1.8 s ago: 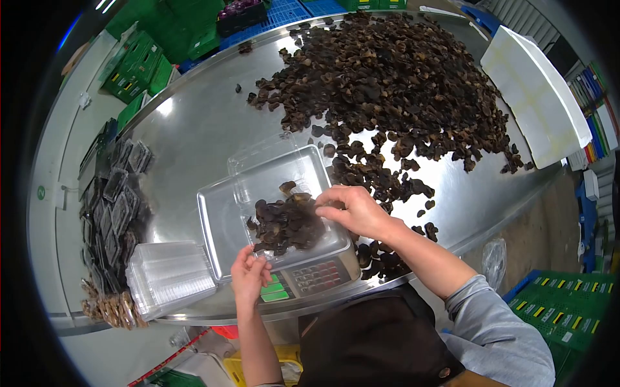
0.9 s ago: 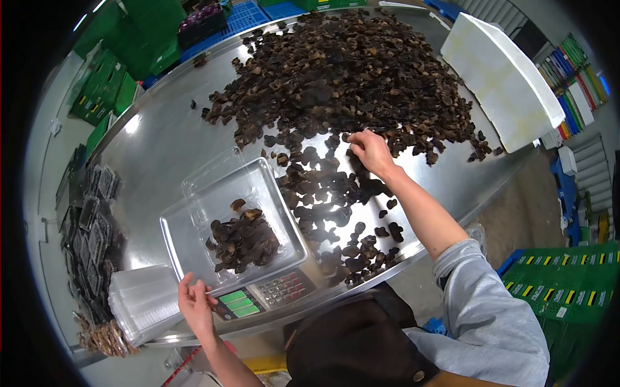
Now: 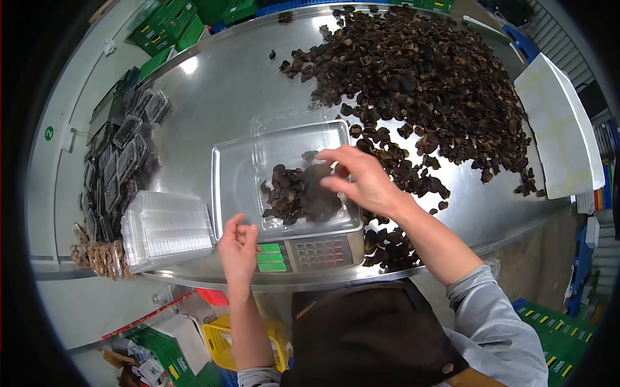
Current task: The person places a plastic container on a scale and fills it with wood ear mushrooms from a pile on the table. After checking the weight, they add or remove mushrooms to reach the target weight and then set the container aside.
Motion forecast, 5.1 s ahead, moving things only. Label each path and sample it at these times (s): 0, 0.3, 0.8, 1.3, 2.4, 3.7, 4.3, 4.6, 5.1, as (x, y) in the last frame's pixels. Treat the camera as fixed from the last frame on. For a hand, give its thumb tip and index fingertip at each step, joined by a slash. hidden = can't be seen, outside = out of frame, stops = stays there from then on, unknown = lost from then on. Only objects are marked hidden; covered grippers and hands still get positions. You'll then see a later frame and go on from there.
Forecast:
clear plastic clamshell container: (298, 180) (296, 178) (298, 195) (142, 145) hidden hidden hidden hidden hidden
clear plastic clamshell container: hidden hidden hidden hidden (111, 225) (265, 184) stops
left hand: (252, 226)/(245, 217) (253, 221)/(265, 223) (267, 231)/(263, 228) (133, 198)/(135, 194) (174, 251)/(168, 245) (377, 279)/(385, 269) (421, 231)/(421, 219) (404, 224)/(404, 213) (411, 225)/(410, 215)
right hand: (331, 178)/(326, 155) (335, 116)/(327, 115) (345, 206)/(345, 195) (342, 207)/(332, 194) (369, 95)/(368, 92) (411, 203)/(412, 202) (396, 155)/(396, 148) (418, 168)/(416, 160) (404, 175)/(403, 172)

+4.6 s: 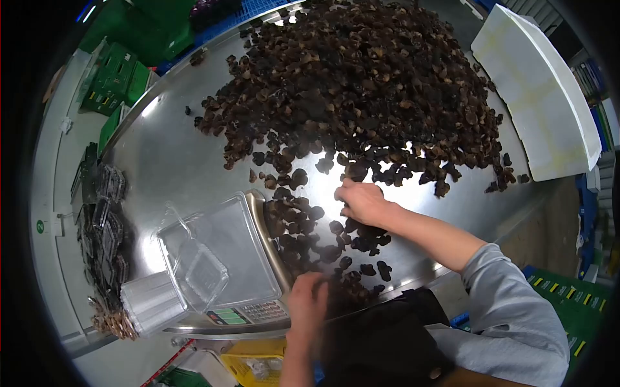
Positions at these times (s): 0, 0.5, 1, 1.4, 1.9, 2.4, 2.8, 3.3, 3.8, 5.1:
left hand: (325, 284)/(321, 275) (334, 283)/(331, 273) (339, 272)/(335, 263) (326, 259)/(315, 244) (322, 260)/(314, 252) (327, 244)/(321, 231) (320, 233)/(311, 222) (290, 226)/(282, 226) (357, 218)/(353, 219) (336, 163)/(314, 146)
right hand: (343, 209)/(340, 200) (324, 224)/(324, 220) (528, 92)/(520, 84) (472, 117)/(465, 116) (350, 245)/(341, 238) (337, 207)/(333, 203) (334, 203)/(329, 200) (310, 206)/(305, 199) (356, 202)/(345, 214) (367, 185)/(346, 151)

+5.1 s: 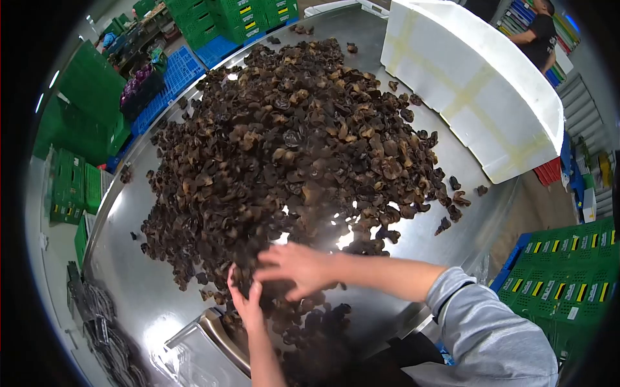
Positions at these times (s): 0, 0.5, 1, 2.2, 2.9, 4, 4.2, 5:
left hand: (256, 285)/(235, 268) (286, 364)/(283, 356) (320, 296)/(301, 271) (328, 367)/(318, 353) (318, 361)/(304, 350) (321, 362)/(310, 348) (315, 363)/(304, 350) (305, 378)/(288, 369)
right hand: (292, 296)/(258, 274) (362, 320)/(355, 313) (354, 170)/(355, 144) (322, 236)/(319, 212) (370, 190)/(374, 181) (376, 176)/(372, 157) (346, 235)/(331, 225) (295, 316)/(279, 308)

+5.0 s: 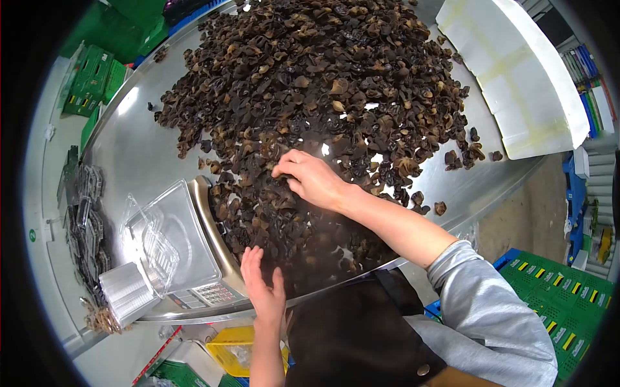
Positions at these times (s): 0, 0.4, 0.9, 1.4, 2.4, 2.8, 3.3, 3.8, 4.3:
handful of wood ear mushrooms: hidden (276, 251) (237, 249) (151, 270) (155, 275) (165, 262) (176, 251) stops
left hand: (274, 271)/(260, 251) (283, 267)/(257, 237) (246, 258)/(219, 230) (160, 279)/(144, 261) (160, 295)/(134, 269) (181, 270)/(154, 248) (154, 284)/(142, 271) (150, 295)/(143, 285) (175, 282)/(168, 271)
right hand: (290, 188)/(278, 172) (310, 244)/(276, 218) (254, 261)/(224, 232) (166, 273)/(144, 256) (206, 248)/(193, 226) (174, 269)/(153, 253) (247, 220)/(246, 209) (292, 215)/(295, 210) (157, 278)/(152, 273)

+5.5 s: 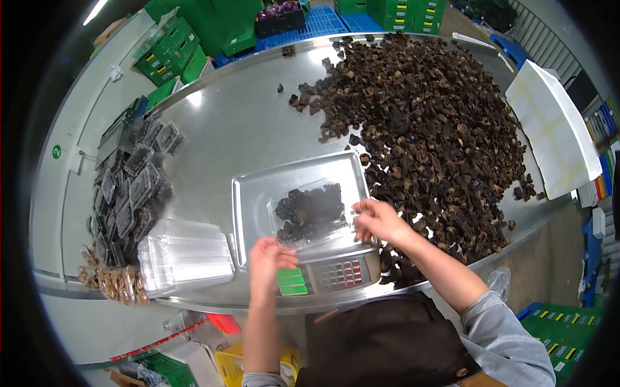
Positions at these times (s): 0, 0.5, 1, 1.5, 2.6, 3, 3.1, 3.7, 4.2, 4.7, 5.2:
clear plastic clamshell container: (311, 214) (305, 218) (112, 183) hidden hidden hidden hidden hidden hidden hidden hidden
clear plastic clamshell container: hidden hidden hidden (185, 255) (305, 208) stops
handful of wood ear mushrooms: (310, 213) (306, 217) (112, 183) hidden hidden hidden hidden hidden hidden hidden hidden
handful of wood ear mushrooms: hidden hidden hidden hidden hidden hidden hidden hidden hidden (444, 223) (309, 220)
left hand: (277, 244)/(280, 243) (288, 252)/(283, 250) (136, 225)/(137, 224) (177, 252)/(173, 266) (416, 278)/(423, 252) (451, 258)/(459, 240) (447, 257)/(454, 239) (454, 244)/(454, 223) (449, 249)/(453, 215) (435, 235)/(438, 205) (302, 242)/(296, 215)
right hand: (356, 219)/(354, 206) (357, 225)/(354, 212) (360, 226)/(353, 223) (372, 250)/(365, 249) (498, 242)/(508, 223) (475, 235)/(478, 228) (472, 236)/(476, 229) (487, 221)/(484, 214) (498, 247)/(506, 214) (449, 237)/(453, 202) (328, 240)/(310, 198)

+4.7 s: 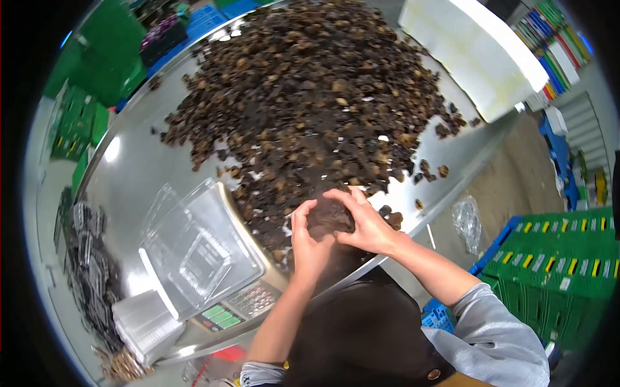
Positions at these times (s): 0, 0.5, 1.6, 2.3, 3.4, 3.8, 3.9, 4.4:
clear plastic clamshell container: (196, 252) (196, 252) (196, 252) (196, 252) (202, 255) (206, 259) (206, 261) (85, 286)
handful of wood ear mushrooms: (328, 220) (190, 271) (193, 270) (193, 270) (193, 270) (198, 263) (200, 264) (85, 286)
left hand: (324, 235)/(311, 202) (196, 291)/(180, 270) (176, 309)/(164, 298) (190, 297)/(183, 289) (174, 308)/(195, 299) (199, 300)/(197, 300) (198, 303)/(195, 303) (117, 324)/(109, 325)
right hand: (338, 236)/(326, 194) (210, 285)/(176, 255) (204, 228)/(196, 214) (204, 261)/(200, 249) (188, 216)/(187, 209) (229, 261)/(228, 248) (227, 258)/(227, 246) (229, 262)/(225, 255)

